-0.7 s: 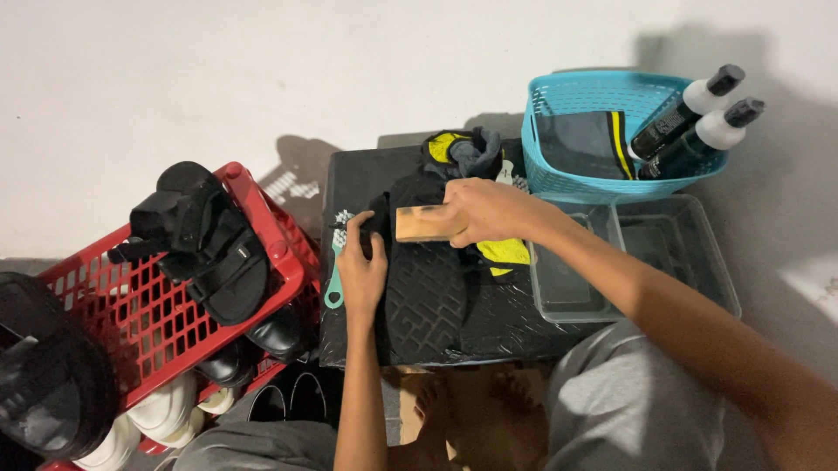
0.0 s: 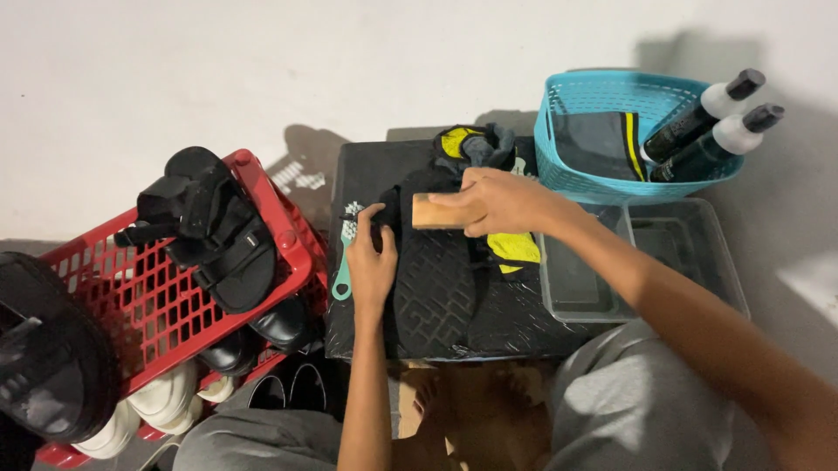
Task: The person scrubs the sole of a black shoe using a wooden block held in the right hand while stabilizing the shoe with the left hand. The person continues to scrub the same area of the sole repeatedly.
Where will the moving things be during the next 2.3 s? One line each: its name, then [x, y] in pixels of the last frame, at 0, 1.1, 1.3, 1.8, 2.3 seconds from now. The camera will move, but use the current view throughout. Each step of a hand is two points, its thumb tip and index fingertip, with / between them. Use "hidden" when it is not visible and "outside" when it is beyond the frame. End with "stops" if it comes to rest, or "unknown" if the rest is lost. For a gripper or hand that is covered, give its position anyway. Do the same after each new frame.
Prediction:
right hand: [464, 233]/[434, 201] [460, 232]/[426, 199] [458, 232]/[427, 194] [442, 237]/[432, 197] [452, 246]/[426, 211]

